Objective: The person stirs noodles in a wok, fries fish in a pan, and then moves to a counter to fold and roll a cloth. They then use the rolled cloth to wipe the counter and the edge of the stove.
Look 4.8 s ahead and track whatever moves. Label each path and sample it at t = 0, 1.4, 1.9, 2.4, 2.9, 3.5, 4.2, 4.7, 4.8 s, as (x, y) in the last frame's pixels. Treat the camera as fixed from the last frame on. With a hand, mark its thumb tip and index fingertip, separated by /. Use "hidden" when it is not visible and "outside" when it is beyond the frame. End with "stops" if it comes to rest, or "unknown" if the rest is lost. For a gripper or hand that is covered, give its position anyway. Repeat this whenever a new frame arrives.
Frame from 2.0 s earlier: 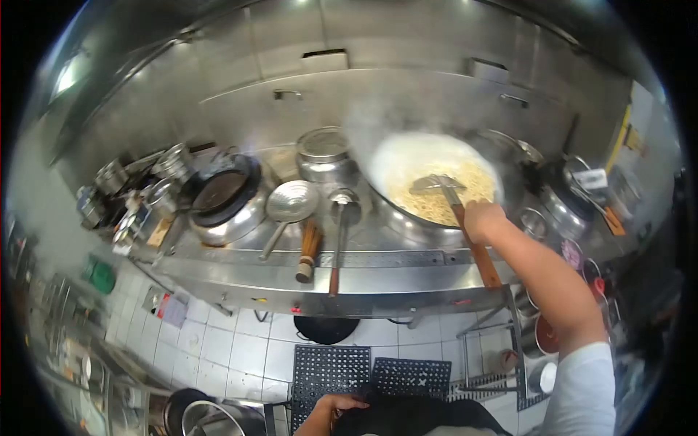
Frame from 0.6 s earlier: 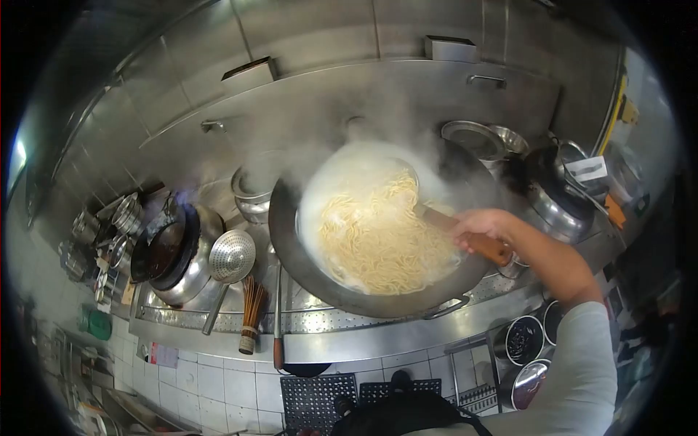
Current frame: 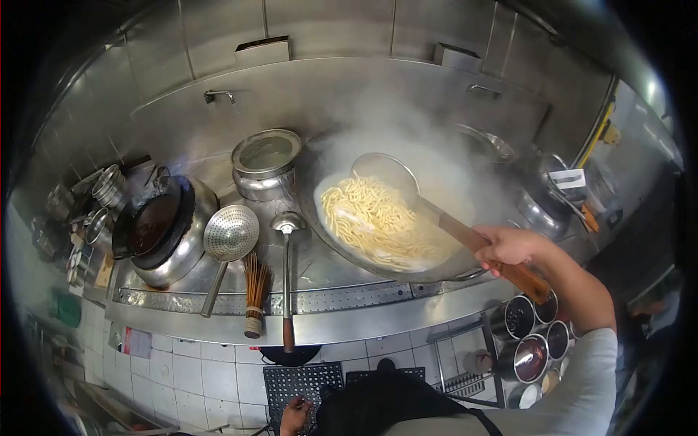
wire mesh strainer with wooden handle: (431, 213) (471, 195) (427, 195) (426, 234) hidden hidden hidden hidden hidden
left hand: (308, 404)/(300, 400) outside (306, 338)/(285, 324) (221, 383)/(211, 374) (240, 424)/(235, 418) unknown
right hand: (480, 260)/(470, 249) (491, 211)/(485, 206) (472, 233)/(458, 220) (479, 305)/(468, 270) (253, 394)/(241, 381) outside unknown

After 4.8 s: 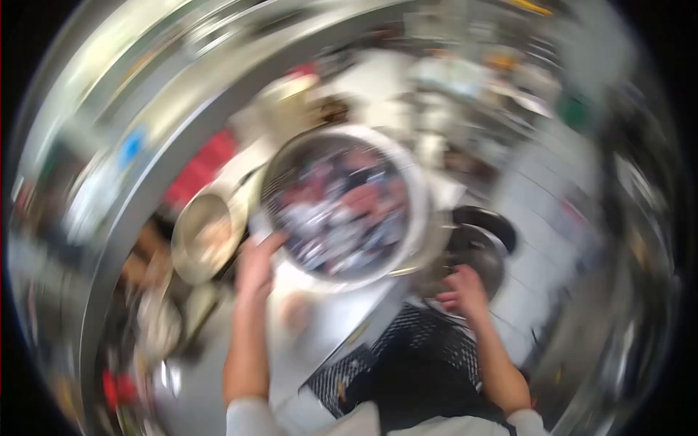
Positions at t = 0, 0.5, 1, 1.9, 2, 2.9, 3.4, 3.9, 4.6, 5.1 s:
steel colander of fish: (340, 207) (574, 283) (632, 385) hidden hidden hidden hidden (625, 258) (598, 301) (604, 304)
batch of fish pieces: (340, 213) (574, 288) (630, 384) hidden hidden hidden hidden hidden hidden hidden
left hand: (279, 236)/(283, 234) (578, 288)/(575, 277) unknown
right hand: (453, 274)/(457, 267) outside outside stops

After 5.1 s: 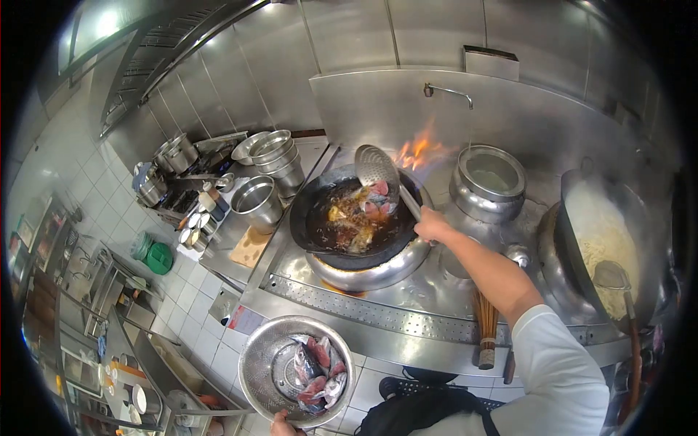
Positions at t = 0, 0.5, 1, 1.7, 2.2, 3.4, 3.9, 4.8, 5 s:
perforated steel skimmer: (382, 174) (453, 171) (481, 253) (510, 266) (504, 272) (467, 257) stops
steel colander of fish: (297, 371) (297, 285) (442, 200) (456, 247) (451, 239) (286, 300) (270, 280) (274, 274) (274, 274)
left hand: (281, 413)/(280, 408) (265, 332)/(263, 323) (415, 206)/(413, 208) (434, 276)/(433, 277) (428, 263)/(426, 264) (273, 334)/(273, 333) (256, 303)/(259, 307) (341, 256)/(329, 253) (354, 365)/(334, 344)
right hand: (419, 227)/(423, 219) (487, 251)/(488, 243) (501, 330)/(501, 324) (519, 337)/(519, 331) (516, 347)/(514, 340) (470, 309)/(470, 311) (489, 325)/(504, 314) (495, 333)/(505, 321) (498, 340)/(508, 327)

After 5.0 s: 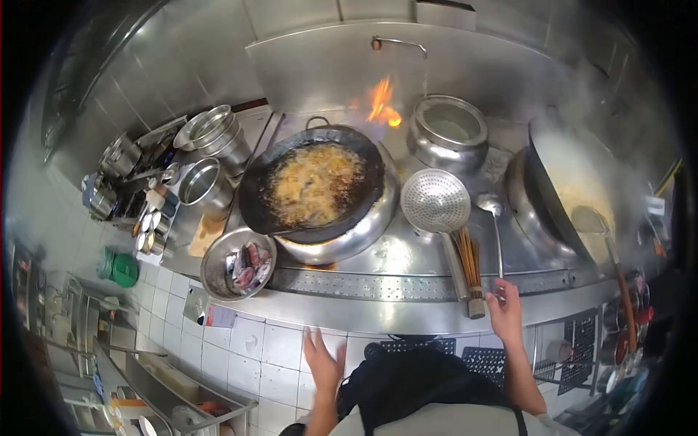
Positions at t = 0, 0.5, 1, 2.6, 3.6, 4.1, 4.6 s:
wire mesh strainer with wooden handle: (612, 253) (612, 253) (612, 253) (615, 249) (619, 240) (621, 236) (658, 249)
left hand: (343, 346)/(317, 329) (313, 236)/(295, 223) (304, 232)/(291, 228) (380, 322)/(383, 319) unknown
right hand: (489, 297)/(497, 282) (494, 313)/(496, 300) (515, 329)/(517, 320) (623, 308)/(631, 290) unknown

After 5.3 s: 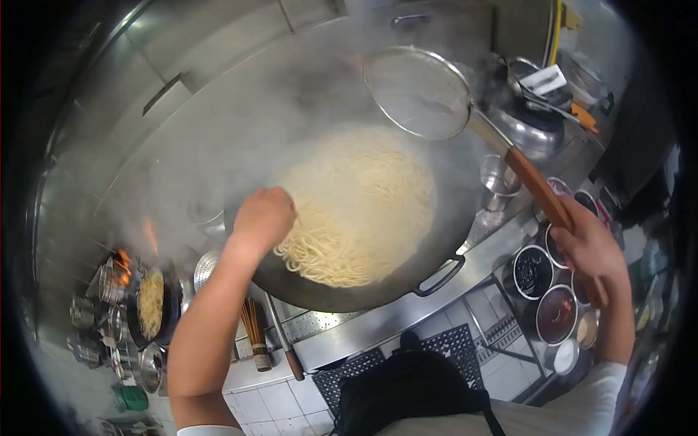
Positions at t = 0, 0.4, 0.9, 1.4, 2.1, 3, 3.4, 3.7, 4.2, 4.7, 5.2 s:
wire mesh strainer with wooden handle: (491, 136) (438, 142) (343, 217) (306, 286) (329, 304) (320, 256) (283, 282) (283, 282) (298, 279) (326, 252) (400, 131)
long steel ladle: (278, 325) (278, 325) (278, 325) (269, 311) (203, 392) (224, 366) stops
bamboo wok brush: (255, 334) (255, 334) (255, 334) (255, 334) (255, 334) (255, 329) (252, 325) (198, 365) (216, 346) (207, 357) (209, 362)
left hand: (293, 217)/(286, 207) (134, 312)/(129, 342) (298, 419)/(293, 414) (300, 355)/(283, 350) (238, 435)/(235, 435) (269, 363)/(253, 360) (264, 367)/(243, 362) (217, 396)/(201, 394) (220, 379)/(207, 373) (210, 382)/(191, 373) (260, 400)/(238, 387)
right hand: (557, 237)/(554, 214) (472, 178)/(475, 174) (377, 232)/(382, 234) (384, 336)/(387, 315) (439, 369)/(438, 347) (391, 310)/(368, 267) (351, 370)/(333, 329) (366, 371)/(349, 337) (388, 354)/(386, 329) (402, 334)/(408, 299) (489, 208)/(480, 180)

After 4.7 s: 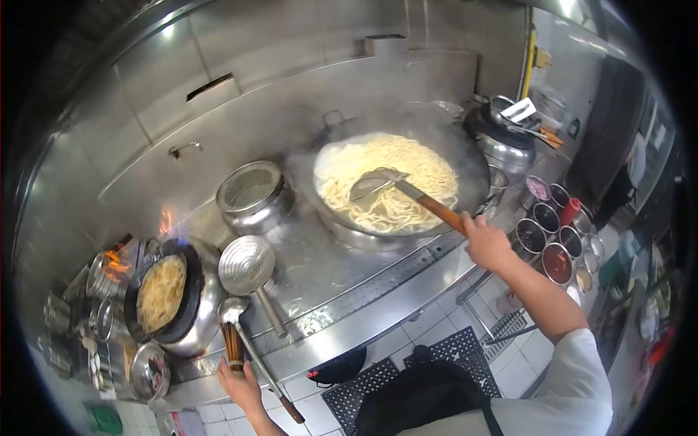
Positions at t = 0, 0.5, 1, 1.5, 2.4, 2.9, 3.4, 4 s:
wire mesh strainer with wooden handle: (410, 191) (451, 120) (419, 155) (424, 177) (438, 193) (468, 112) (418, 159) (432, 161)
left hand: (249, 367)/(224, 358) (339, 356)/(315, 341) (347, 419)/(325, 418) (333, 401)/(312, 391) (343, 355)/(331, 340) (341, 362)/(325, 355) (377, 388)/(359, 387) (376, 395)/(360, 389)
right hand: (469, 246)/(469, 218) (504, 157)/(494, 147) (457, 173)/(453, 174) (479, 201)/(473, 201) (519, 234)/(500, 214) (505, 143)/(496, 135) (459, 167)/(453, 170) (501, 179)/(483, 176)

